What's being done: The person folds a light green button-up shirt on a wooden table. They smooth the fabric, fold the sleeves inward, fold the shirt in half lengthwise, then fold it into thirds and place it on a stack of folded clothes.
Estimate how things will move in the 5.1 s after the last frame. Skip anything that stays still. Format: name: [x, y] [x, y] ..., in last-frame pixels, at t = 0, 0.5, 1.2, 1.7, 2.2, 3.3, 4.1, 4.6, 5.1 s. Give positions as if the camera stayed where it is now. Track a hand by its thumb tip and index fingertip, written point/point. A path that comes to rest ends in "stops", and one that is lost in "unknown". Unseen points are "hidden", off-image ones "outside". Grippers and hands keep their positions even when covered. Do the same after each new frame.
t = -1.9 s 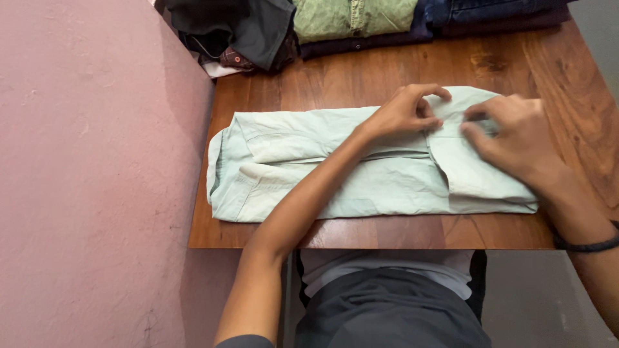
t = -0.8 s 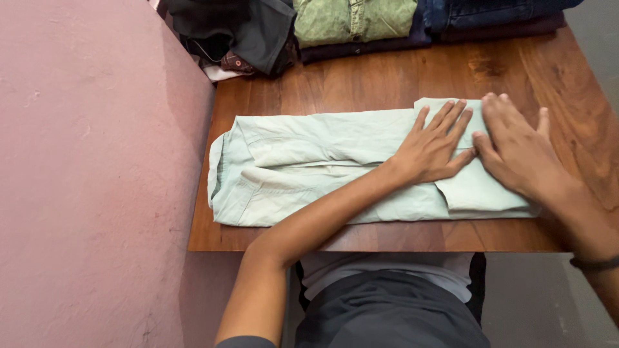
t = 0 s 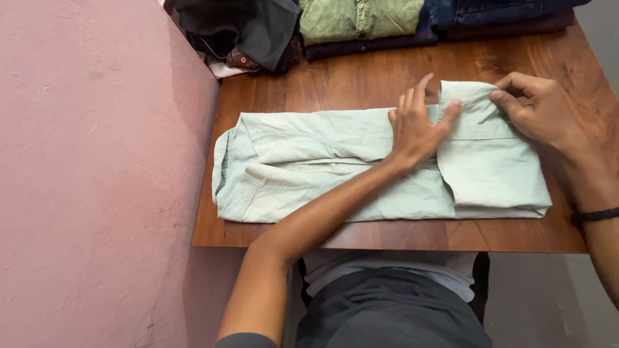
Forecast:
light green button-up shirt: [375, 157] [374, 158] [376, 162] [375, 161] [376, 152] [364, 177] [364, 172] stops
left hand: [457, 106]/[434, 86] [450, 115]/[439, 102] [478, 210]/[477, 130] [470, 222]/[482, 135] [484, 187]/[489, 128] [440, 95]/[428, 96] [415, 86]/[408, 93] [415, 85]/[412, 90] [433, 88]/[429, 90]
right hand: [490, 96]/[491, 95] [470, 108]/[470, 93] [495, 86]/[498, 83] [517, 107]/[533, 123] [524, 142]/[545, 108] [428, 189]/[439, 139] [432, 203]/[410, 163] [416, 208]/[401, 170] [414, 208]/[399, 171]

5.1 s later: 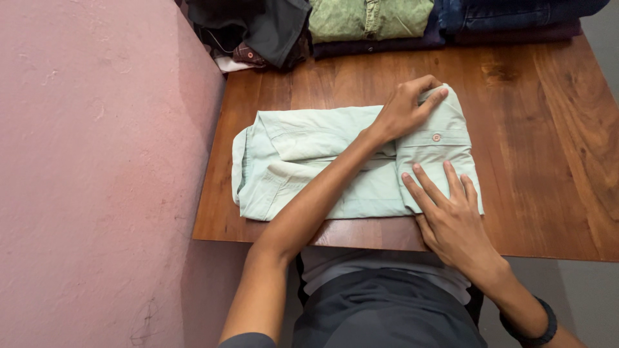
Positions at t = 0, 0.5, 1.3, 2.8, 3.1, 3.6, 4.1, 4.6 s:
left hand: [443, 92]/[438, 93] [438, 96]/[437, 94] [431, 96]/[428, 95] [421, 94]/[413, 97] [418, 98]/[407, 102] [402, 75]/[407, 76] [419, 107]/[412, 108] [418, 106]/[410, 105]
right hand: [419, 212]/[405, 174] [468, 120]/[467, 105] [443, 97]/[442, 97] [441, 98]/[442, 98] [446, 98]/[446, 88] [407, 138]/[420, 103] [390, 185]/[403, 139] [454, 140]/[462, 123]

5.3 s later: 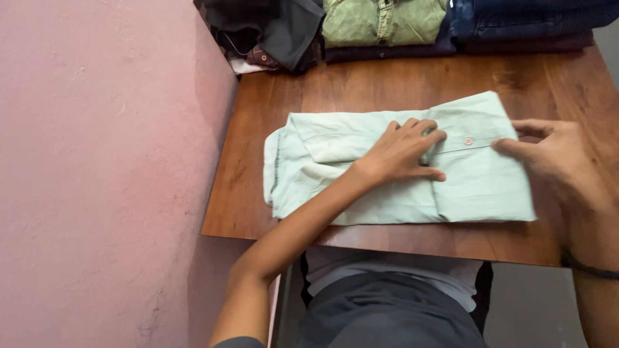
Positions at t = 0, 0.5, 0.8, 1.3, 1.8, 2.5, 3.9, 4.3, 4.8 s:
light green button-up shirt: [401, 187] [407, 191] [402, 186] [410, 192] [402, 191] [366, 167] stops
left hand: [444, 181]/[443, 137] [450, 168]/[441, 151] [437, 166]/[435, 143] [445, 164]/[446, 131] [452, 180]/[436, 131] [399, 85]/[403, 91] [411, 107]/[399, 82] [407, 106]/[399, 105] [409, 104]/[401, 103]
right hand: [497, 147]/[507, 130] [485, 120]/[489, 102] [497, 116]/[477, 107] [558, 122]/[508, 113] [534, 107]/[498, 86] [398, 172]/[421, 98] [405, 218]/[393, 181] [395, 184]/[386, 148] [396, 225]/[378, 182]

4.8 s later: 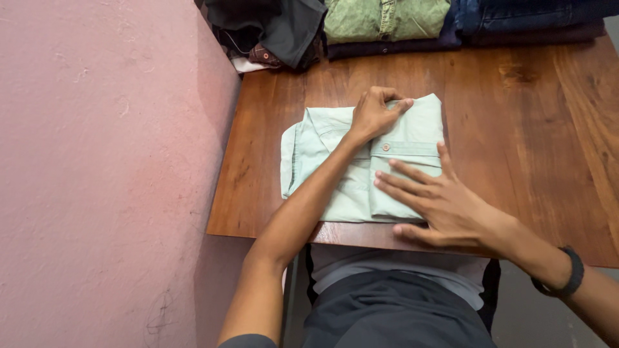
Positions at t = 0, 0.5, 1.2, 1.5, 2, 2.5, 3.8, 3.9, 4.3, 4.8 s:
light green button-up shirt: [365, 163] [366, 163] [366, 164] [366, 162] [367, 164] [368, 165] [372, 171] stops
left hand: [412, 101]/[403, 100] [413, 102]/[405, 102] [415, 99]/[408, 98] [413, 102]/[405, 101] [425, 105]/[417, 100] [425, 103]/[418, 100] [428, 125]/[425, 113] stops
right hand: [397, 225]/[379, 181] [386, 215]/[390, 195] [397, 214]/[390, 213] [403, 193]/[404, 187] [435, 219]/[427, 213] [439, 217]/[432, 215] [428, 135]/[428, 107] stops

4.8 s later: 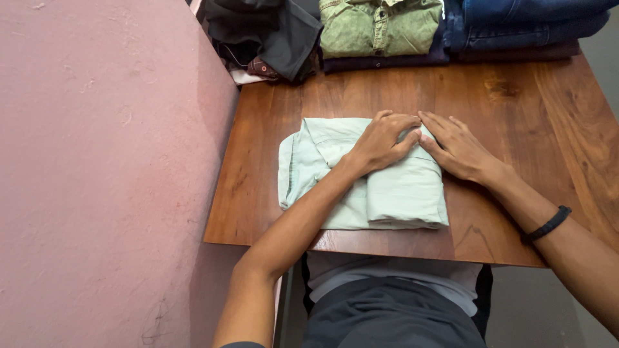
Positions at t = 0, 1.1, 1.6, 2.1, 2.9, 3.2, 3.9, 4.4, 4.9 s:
light green button-up shirt: [369, 178] [364, 178] [364, 177] [364, 177] [365, 184] [365, 186] [358, 174] stops
left hand: [417, 135]/[418, 123] [406, 128]/[419, 121] [409, 127]/[420, 120] [408, 127]/[420, 120] [413, 128]/[411, 130] [412, 129]/[409, 132] [383, 126]/[391, 110] [380, 121]/[379, 110] [374, 123]/[378, 108]
right hand: [422, 141]/[423, 114] [399, 201]/[381, 183] [401, 203]/[382, 184] [402, 202]/[387, 186] [408, 172]/[399, 149] [407, 172]/[399, 150] [414, 152]/[411, 125] [416, 214]/[370, 194] [371, 221]/[357, 199]

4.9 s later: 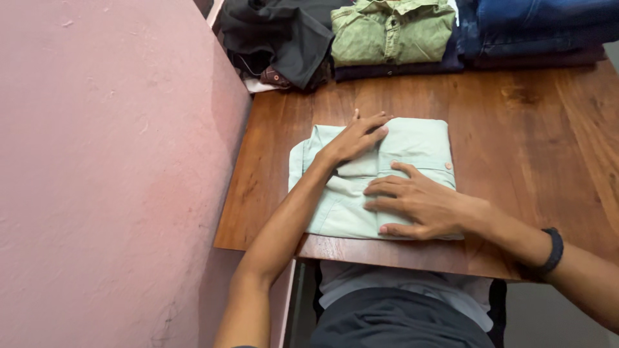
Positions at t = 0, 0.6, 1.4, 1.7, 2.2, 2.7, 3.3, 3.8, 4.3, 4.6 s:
left hand: [388, 130]/[392, 115] [385, 122]/[392, 110] [393, 143]/[398, 122] [389, 126]/[390, 117] [393, 142]/[385, 137] [384, 126]/[391, 119] [383, 118]/[382, 120] [341, 126]/[332, 124] [342, 127]/[334, 123] [351, 116]/[345, 107]
right hand: [383, 229]/[370, 206] [410, 170]/[402, 152] [411, 173]/[402, 146] [410, 174]/[402, 146] [410, 174]/[402, 145] [410, 172]/[402, 143] [410, 173]/[402, 143] [396, 199]/[380, 166] [396, 219]/[381, 197] [395, 203]/[380, 180]

